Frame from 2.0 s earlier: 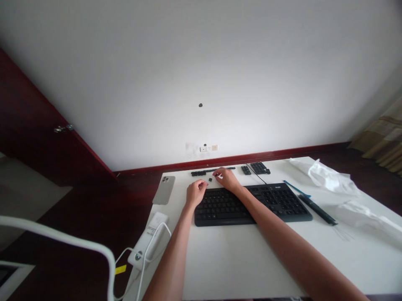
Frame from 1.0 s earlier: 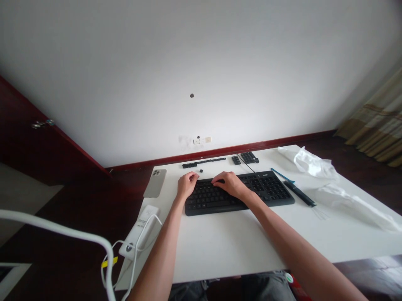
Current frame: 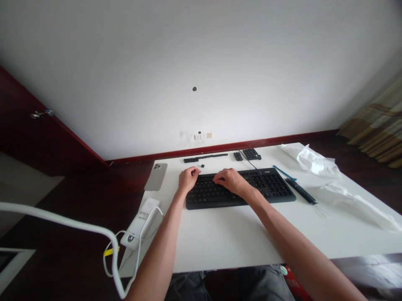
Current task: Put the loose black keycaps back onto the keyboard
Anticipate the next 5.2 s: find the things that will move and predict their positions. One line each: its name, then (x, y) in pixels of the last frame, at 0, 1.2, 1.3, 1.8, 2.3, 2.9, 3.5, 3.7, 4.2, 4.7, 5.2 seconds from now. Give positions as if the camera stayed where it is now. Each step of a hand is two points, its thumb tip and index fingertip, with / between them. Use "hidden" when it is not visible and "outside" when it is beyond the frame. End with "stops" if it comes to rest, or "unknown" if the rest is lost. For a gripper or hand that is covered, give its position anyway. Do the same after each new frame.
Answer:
left hand: (198, 170)/(201, 173) (198, 170)/(200, 173) (198, 170)/(200, 174) (198, 170)/(200, 173) (198, 170)/(200, 173) (198, 170)/(201, 172) (197, 169)/(197, 165) (197, 169)/(198, 169) stops
right hand: (217, 181)/(213, 183) (213, 150)/(223, 161) (213, 135)/(227, 150) (204, 158)/(213, 166) (209, 160)/(205, 157) (205, 169)/(199, 162) (203, 169)/(197, 166) (202, 169)/(196, 168) (200, 171)/(196, 168) (201, 170)/(197, 168) (203, 170)/(199, 168)

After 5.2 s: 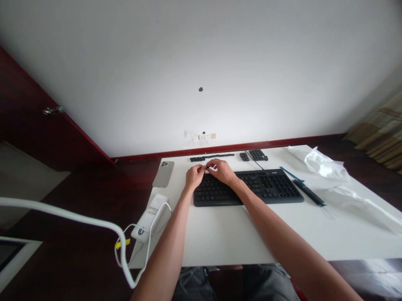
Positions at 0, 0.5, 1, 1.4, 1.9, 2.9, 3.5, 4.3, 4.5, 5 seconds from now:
black keycap: (207, 168) (216, 175) (218, 179) (217, 179) (218, 180) hidden (213, 176) (221, 164) (221, 164) (220, 169)
left hand: (205, 166)/(207, 170) (203, 169)/(202, 171) (203, 169)/(202, 169) (203, 169)/(202, 170) (203, 169)/(202, 170) (194, 164)/(192, 164) (196, 165)/(194, 165) (208, 168)/(207, 167) (216, 172)/(217, 166) (219, 172)/(220, 169)
right hand: (211, 169)/(207, 167) (219, 178)/(216, 176) (220, 180)/(217, 180) (220, 180)/(217, 181) (219, 179)/(218, 179) (211, 150)/(222, 158) (214, 179)/(213, 177) (223, 163)/(220, 162) (224, 163)/(221, 161) (223, 168)/(220, 166)

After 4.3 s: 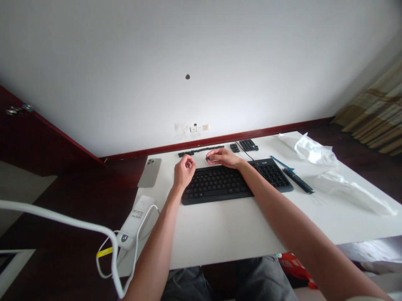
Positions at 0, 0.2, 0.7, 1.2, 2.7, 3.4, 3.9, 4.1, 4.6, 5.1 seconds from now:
black keycap: (208, 159) (208, 159) (207, 164) (206, 166) (205, 174) (204, 175) hidden hidden hidden hidden
left hand: (194, 164)/(194, 163) (203, 167)/(204, 161) (206, 167)/(207, 164) (208, 167)/(206, 167) (185, 162)/(186, 161) unknown
right hand: (210, 157)/(207, 157) (211, 157)/(208, 155) (209, 163)/(207, 160) (208, 166)/(205, 165) (208, 173)/(204, 176) (208, 175)/(202, 175) (195, 152)/(203, 156) (191, 134)/(207, 145) (194, 155)/(204, 161) (197, 161)/(195, 155)

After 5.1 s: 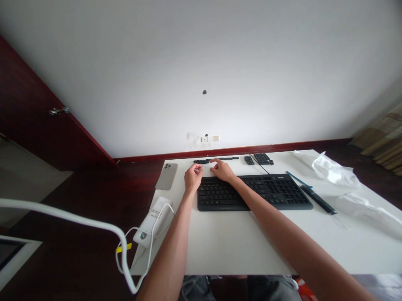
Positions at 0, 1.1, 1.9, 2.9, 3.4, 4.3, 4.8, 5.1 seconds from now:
black keycap: (208, 162) (226, 172) (221, 183) (220, 184) (219, 184) hidden hidden hidden
left hand: (201, 169)/(203, 168) (202, 169)/(204, 169) (203, 170)/(205, 170) (203, 170)/(205, 170) (203, 170)/(205, 170) (210, 137)/(207, 150) (214, 156)/(213, 167) (192, 158)/(191, 165)
right hand: (212, 169)/(211, 163) (226, 172)/(224, 171) (220, 183)/(218, 185) (220, 185)/(218, 185) (221, 185)/(218, 184) (236, 164)/(235, 173) (242, 160)/(236, 172) (240, 161)/(236, 173)

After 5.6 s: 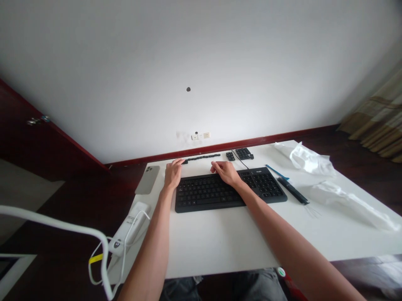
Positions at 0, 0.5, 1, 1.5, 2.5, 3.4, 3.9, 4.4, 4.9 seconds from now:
black keycap: (186, 162) (186, 162) (186, 165) (185, 169) (183, 176) (181, 176) stops
left hand: (179, 164)/(185, 161) (184, 165)/(187, 162) (184, 167)/(186, 166) (181, 169)/(186, 165) (183, 173)/(184, 173) (176, 172)/(186, 170) (176, 175)/(185, 176) (175, 178)/(185, 175) (178, 177)/(182, 174)

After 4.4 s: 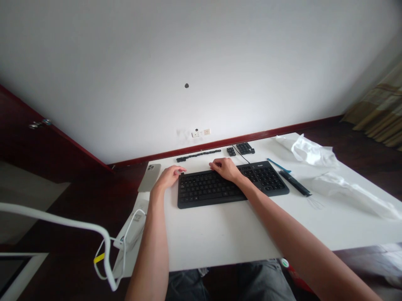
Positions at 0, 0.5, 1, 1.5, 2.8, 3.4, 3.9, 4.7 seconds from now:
black keycap: (183, 173) (181, 171) (181, 171) (180, 168) (192, 179) stops
left hand: (176, 175)/(186, 172) (179, 174)/(182, 171) (178, 173)/(183, 170) (180, 172)/(182, 168) (193, 181)/(193, 182) stops

